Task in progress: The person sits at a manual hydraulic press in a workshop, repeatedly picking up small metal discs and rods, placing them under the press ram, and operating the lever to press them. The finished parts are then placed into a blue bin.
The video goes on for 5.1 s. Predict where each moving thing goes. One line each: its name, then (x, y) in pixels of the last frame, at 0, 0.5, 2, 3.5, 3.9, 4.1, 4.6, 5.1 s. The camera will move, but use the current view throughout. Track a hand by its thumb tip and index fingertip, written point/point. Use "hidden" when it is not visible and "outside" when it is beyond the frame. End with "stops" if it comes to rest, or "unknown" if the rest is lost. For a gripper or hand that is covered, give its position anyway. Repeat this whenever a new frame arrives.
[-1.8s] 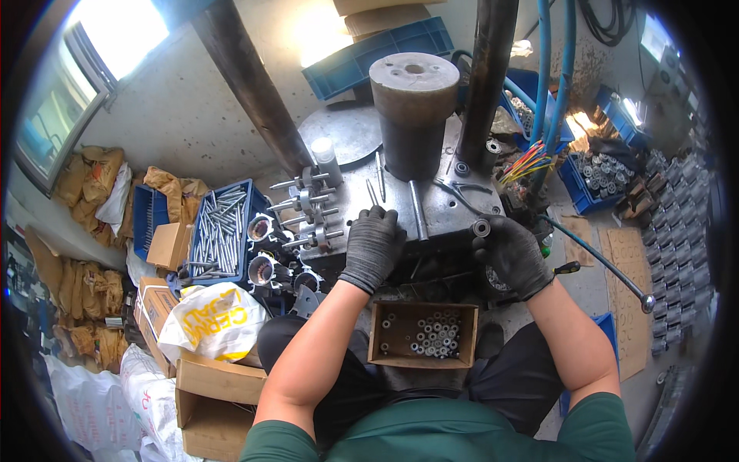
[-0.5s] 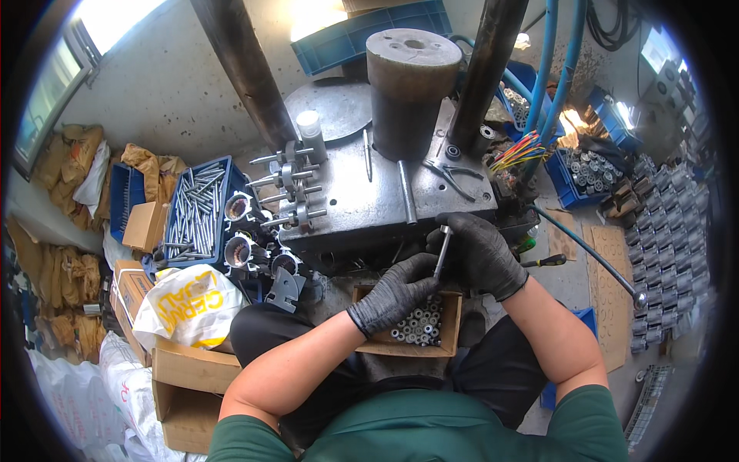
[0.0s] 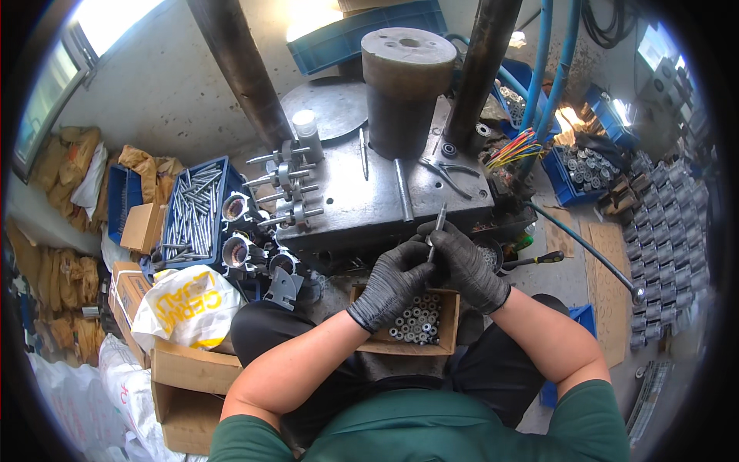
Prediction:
steel shaft: (438, 233) (508, 207) hidden hidden hidden hidden (429, 250) (425, 229)
small metal ring: (432, 240) (508, 206) hidden hidden hidden hidden (431, 254) (425, 228)
slotted metal rotor disc: hidden hidden hidden (589, 395) (535, 296) (470, 229) (444, 79) (430, 34)
left hand: (437, 266)/(438, 254) (432, 264)/(431, 248) (393, 310)/(400, 295) (453, 337)/(463, 319) (489, 330)/(497, 310) (481, 296)/(487, 276) (448, 272)/(452, 273) (442, 249)/(445, 253)
right hand: (437, 227)/(421, 229) (506, 230)/(493, 218) outside (595, 389)/(595, 379) (532, 313)/(522, 264) (469, 243)/(469, 209) (434, 102)/(444, 65) (428, 44)/(434, 38)

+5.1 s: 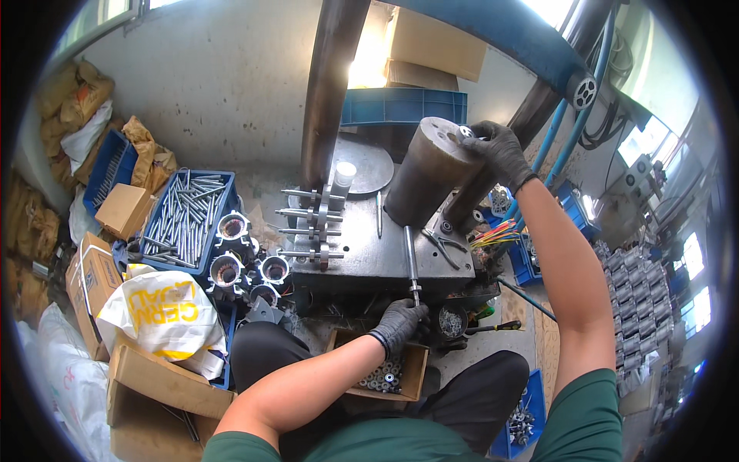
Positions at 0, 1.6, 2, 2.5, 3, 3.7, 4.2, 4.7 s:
steel pressing tube: (411, 253) (390, 55) (430, 63) (444, 66) (450, 66) (452, 72) (450, 78) (450, 83)
blue press lever with ball knob: (533, 303) (554, 267) (556, 267) (533, 308) (527, 322) (534, 315) (528, 324) (532, 317)
left hand: (428, 307)/(427, 311) (441, 115)/(431, 97) (449, 114)/(446, 97) (450, 121)/(446, 105) (459, 111)/(446, 108) (449, 108)/(453, 110) (444, 110)/(454, 110) (444, 115)/(457, 113)
right hand: (461, 140)/(464, 134) (591, 214)/(597, 204) (584, 210)/(590, 203) (553, 345)/(556, 329) (535, 372)/(536, 370) (548, 362)/(546, 350) (535, 378)/(538, 378) (546, 367)/(542, 358)

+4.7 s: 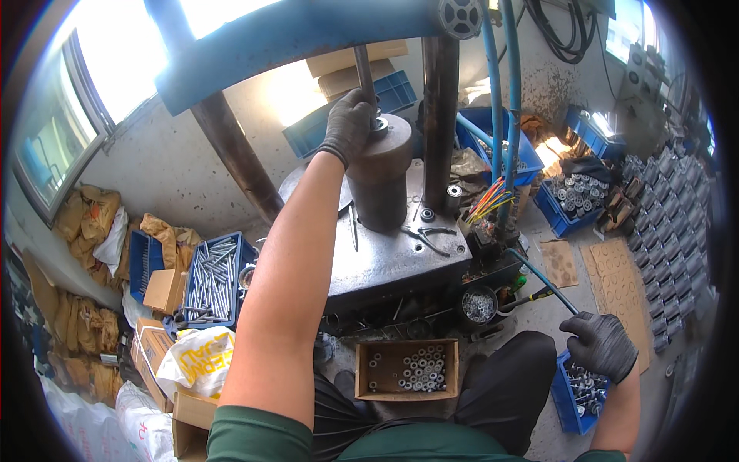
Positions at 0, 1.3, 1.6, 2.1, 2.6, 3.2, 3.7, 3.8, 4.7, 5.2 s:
steel shaft: hidden hidden hidden hidden (405, 311) (306, 281) (297, 285) stops
slotted metal rotor disc: (379, 125) (378, 125) (387, 124) (399, 222) (405, 306) (319, 283) (300, 283) stops
steel pressing tube: (365, 74) (361, 76) (386, 78) (406, 227) (389, 256) stops
blue press lever with ball knob: (547, 285) (561, 228) (557, 215) (554, 225) (559, 249) (550, 263) (551, 270) (558, 273) stops
steel shaft: (353, 228) (353, 228) (353, 228) (353, 228) (353, 228) (353, 228) (353, 228) (353, 228) (354, 251) (358, 251)
left hand: (365, 110)/(379, 101) (372, 111)/(375, 96) (387, 120)/(389, 106) (416, 267)/(417, 268) (404, 279)/(412, 289) (296, 267)/(302, 273) (308, 280)/(310, 279) (342, 280)/(343, 276) (382, 279)/(380, 264) (378, 282)/(381, 266)
right hand: (573, 343)/(567, 333) (590, 164)/(584, 156) (573, 139)/(573, 134) (575, 160)/(578, 155) (595, 221)/(596, 213) (581, 256)/(584, 242) (567, 296)/(570, 281) (532, 329)/(532, 314) (429, 347)/(417, 330) (429, 340)/(423, 332)

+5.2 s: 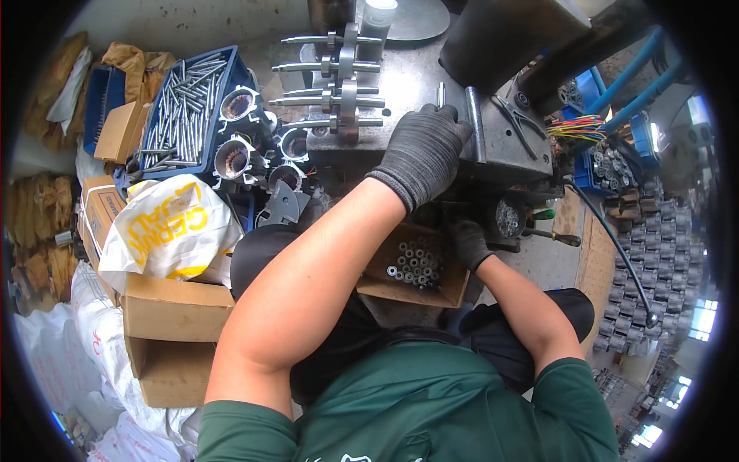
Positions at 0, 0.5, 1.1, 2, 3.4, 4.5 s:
steel shaft: (441, 102) (436, 100) (429, 98) (508, 181) (519, 214) (547, 417)
left hand: (446, 153)/(456, 134) (451, 154)/(456, 132) (452, 154)/(454, 132) (500, 158)/(498, 150) (496, 242)/(496, 228) (431, 284)/(448, 271)
right hand: (444, 234)/(440, 223) (409, 269)/(408, 261) (404, 246)/(404, 234) (514, 191)/(507, 188) (533, 181)/(510, 181) (536, 418)/(537, 417)

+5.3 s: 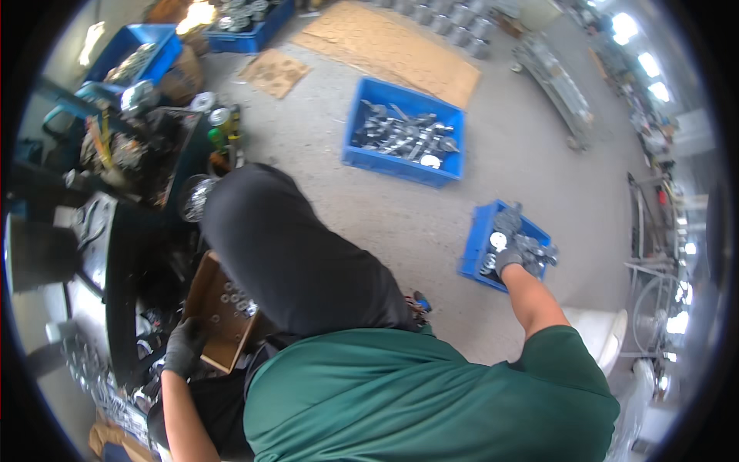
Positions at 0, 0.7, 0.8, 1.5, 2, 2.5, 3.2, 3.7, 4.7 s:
steel shaft: hidden hidden hidden hidden (137, 260) (129, 236) (132, 253) (142, 300) (130, 274)
small metal ring: hidden hidden hidden hidden (132, 257) (123, 231) (125, 248) (140, 298) (127, 273)
slotted metal rotor disc: hidden hidden hidden (205, 186) (115, 250) (101, 218) (99, 236) (102, 286) hidden
cardboard box of metal rings: (223, 313) (223, 313) (223, 313) (246, 294) (243, 300) (232, 308) (211, 303) (202, 310) (202, 310)
left hand: (207, 331)/(203, 323) (198, 299)/(194, 294) (194, 285)/(190, 281) (215, 258)/(208, 253) (187, 258)/(184, 254) (206, 283)/(199, 275) (181, 282)/(174, 265) (165, 294)/(160, 275) (136, 270)/(136, 266)
right hand: (501, 265)/(503, 261) (511, 250)/(524, 247) (518, 246)/(525, 247) (199, 176)/(204, 169) (106, 248)/(119, 249) (95, 222)/(104, 212) (94, 248)/(104, 238) (104, 304)/(97, 266) unknown

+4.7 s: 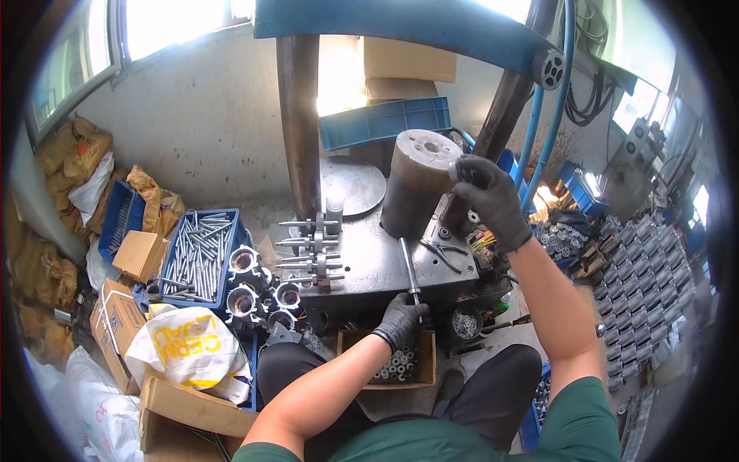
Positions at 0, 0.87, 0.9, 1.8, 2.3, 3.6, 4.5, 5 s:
steel pressing tube: (409, 263) (406, 265) (406, 263) (376, 74) (417, 71) (428, 75) (435, 80) (431, 84)
blue press lever with ball knob: (558, 305) (558, 305) (558, 305) (557, 257) (557, 269) (538, 316) (548, 268) (538, 317)
steel shaft: (416, 295) (412, 301) (411, 301) hidden hidden hidden hidden (426, 132)
slotted metal rotor disc: (457, 172) (432, 143) stops
left hand: (428, 304)/(423, 299) (421, 307)/(418, 297) (420, 307)/(416, 297) (417, 119)/(410, 106) (422, 124)/(425, 108) (433, 114)/(427, 114) (440, 127)/(430, 118) (426, 114)/(429, 113)
right hand: (458, 184)/(458, 168) (513, 231)/(510, 220) (525, 250)/(522, 242) (573, 202)/(583, 192) (584, 239)/(583, 230) (552, 366)/(556, 366) (593, 231)/(589, 215) (552, 369)/(553, 366)

